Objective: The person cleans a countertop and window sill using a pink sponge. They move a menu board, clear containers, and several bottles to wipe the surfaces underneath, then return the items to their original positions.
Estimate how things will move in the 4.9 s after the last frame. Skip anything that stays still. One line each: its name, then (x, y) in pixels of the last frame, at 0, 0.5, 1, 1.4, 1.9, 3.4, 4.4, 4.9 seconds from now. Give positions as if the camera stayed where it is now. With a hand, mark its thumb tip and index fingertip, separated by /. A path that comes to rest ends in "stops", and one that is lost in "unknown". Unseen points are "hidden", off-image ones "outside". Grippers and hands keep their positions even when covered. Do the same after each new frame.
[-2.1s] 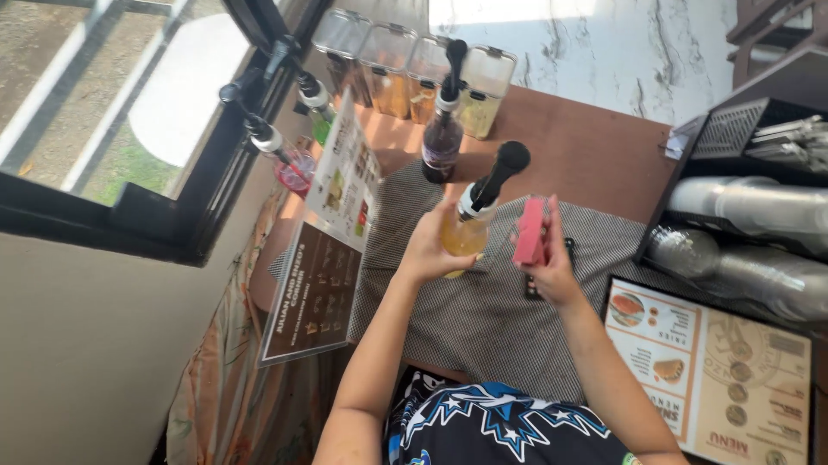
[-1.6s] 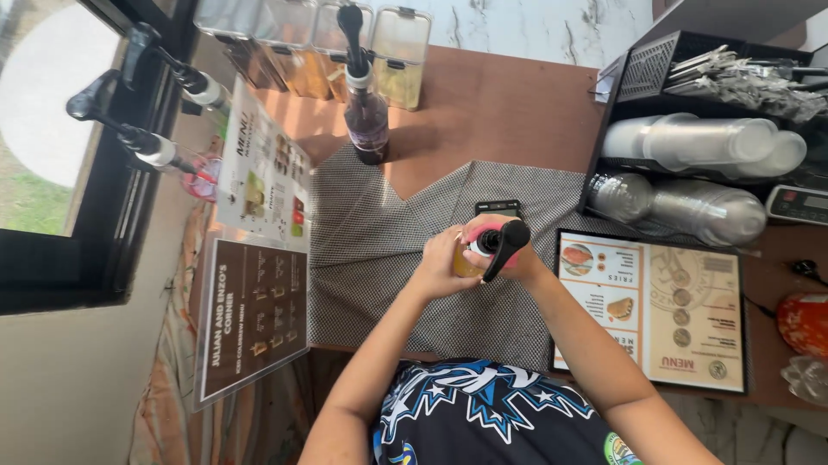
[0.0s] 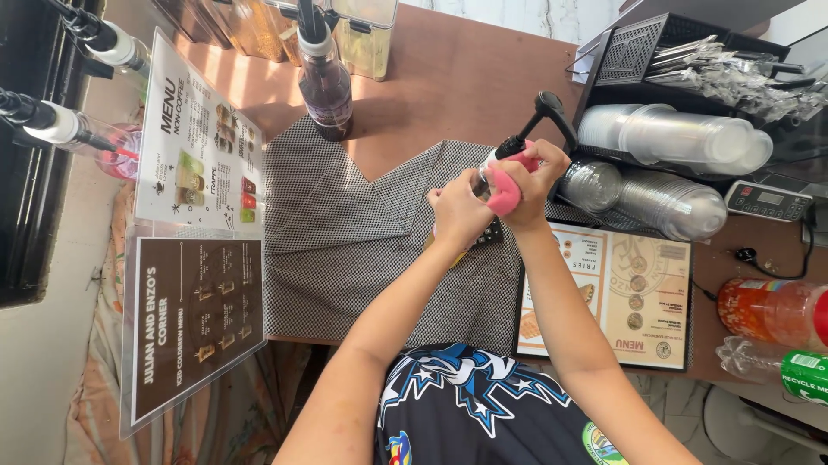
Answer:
pink sponge: (507, 182) (504, 186) (540, 197) (502, 179) (456, 209) (464, 222) (433, 216) (417, 222)
yellow syrup pump bottle: (471, 204) (471, 209) (462, 215) (483, 228) (460, 205) (457, 230) (415, 220) (411, 253)
left hand: (502, 186)/(485, 181) (499, 199)/(479, 192) (482, 195)/(463, 176) (476, 219)/(459, 152) (471, 143)/(468, 135) (430, 179)/(427, 182) (421, 182)/(415, 187) (362, 219)/(367, 233)
right hand: (480, 170)/(493, 169) (478, 182)/(490, 170) (532, 183)/(520, 179) (460, 199)/(473, 169) (428, 216)/(464, 181) (449, 232)/(474, 196) (436, 228)/(425, 199) (436, 244)/(422, 214)

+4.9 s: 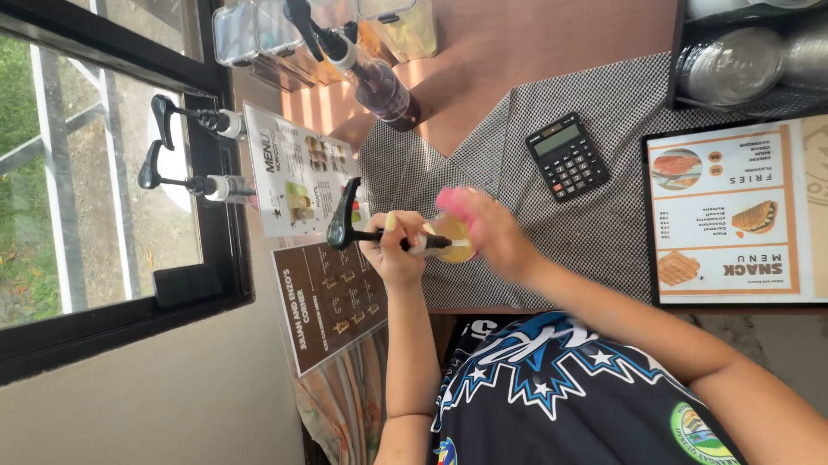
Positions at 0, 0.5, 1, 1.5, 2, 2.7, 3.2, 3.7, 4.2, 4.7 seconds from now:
pink sponge: (457, 208) (509, 206) (554, 204) (528, 202) (489, 201) (547, 167) (573, 153) (570, 167) (573, 177) (566, 199)
yellow syrup pump bottle: (446, 240) (439, 279) (479, 232) (474, 231) (437, 216) (475, 148) (461, 1) (455, 9) (435, 11) (440, 7)
left hand: (393, 221)/(403, 232) (266, 279)/(290, 291) (369, 230)/(379, 239) (463, 230)/(425, 209) (435, 214)/(388, 191) (443, 135)/(418, 74) outside outside outside (376, 98)/(322, 71)
right hand: (478, 225)/(462, 199) (456, 226)/(454, 250) (547, 193)/(508, 214) (523, 198)/(502, 220) (493, 241)/(491, 199) (525, 132)/(522, 161) (584, 126)/(559, 145) (579, 141)/(557, 157) (583, 152)/(561, 165) (570, 173)/(551, 185)

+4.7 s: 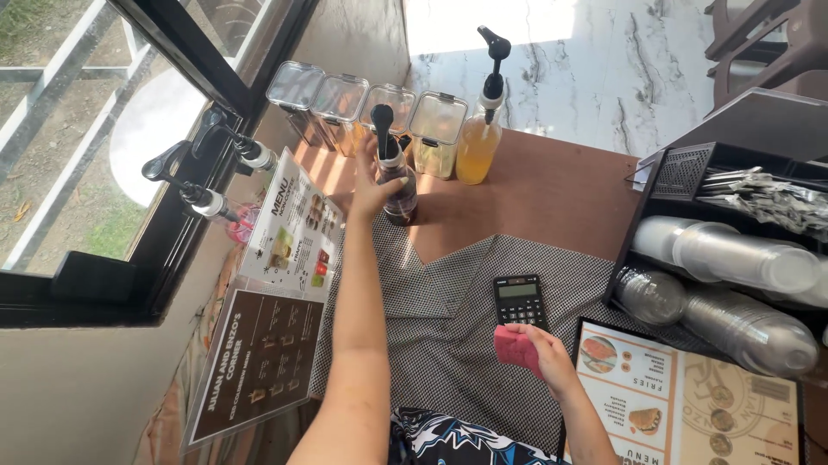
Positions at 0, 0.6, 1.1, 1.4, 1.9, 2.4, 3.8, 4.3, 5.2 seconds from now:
pink sponge: (516, 347) (512, 366) (537, 250) (528, 207) (561, 161) (553, 157) (525, 157) (523, 153) (542, 129)
yellow syrup pump bottle: (479, 145) (479, 145) (479, 145) (479, 145) (489, 133) (486, 139) (496, 142) (495, 135) (494, 135)
dark purple syrup pump bottle: (396, 187) (461, 190) (525, 186) (540, 180) (527, 150) (519, 148) (529, 144) (532, 134) (513, 130)
left hand: (400, 181)/(366, 135) (483, 172)/(470, 140) (555, 168)/(523, 147) (554, 158)/(541, 144) (494, 115)/(484, 79) (492, 127)/(491, 85) (502, 135)/(491, 95) (516, 96)/(509, 61) (507, 99)/(495, 80)
right hand: (529, 327)/(508, 328) (527, 347)/(506, 348) (533, 227)/(564, 190) (536, 160)/(563, 151) (544, 147)/(541, 118) (530, 134)/(543, 109) (526, 121)/(558, 113) (525, 120)/(560, 112) (505, 78)/(506, 76)

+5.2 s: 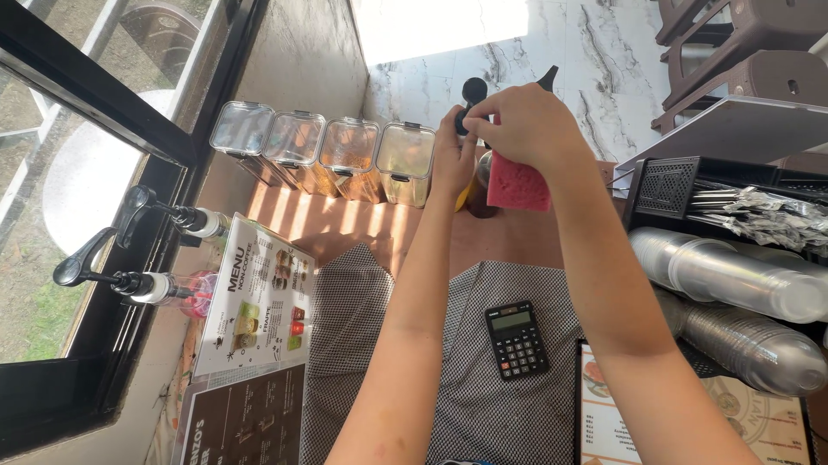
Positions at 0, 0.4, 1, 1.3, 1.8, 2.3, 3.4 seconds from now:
pink sponge: (517, 182) (600, 146) (578, 156) (565, 181) (531, 201) (521, 210) (556, 338)
yellow syrup pump bottle: (463, 178) (466, 181) (442, 175) (443, 178) (455, 176) (465, 181) (451, 170)
left hand: (473, 131)/(459, 109) (480, 131)/(461, 109) (509, 145)/(458, 112) (509, 146)/(457, 112) (508, 140)/(454, 98) (490, 117)/(496, 90) (198, 285)/(164, 259)
right hand: (470, 127)/(471, 121) (546, 125)/(543, 66) (529, 115)/(569, 108) (543, 123)/(548, 120) (526, 145)/(540, 136) (495, 172)/(525, 152) (570, 338)/(561, 317)

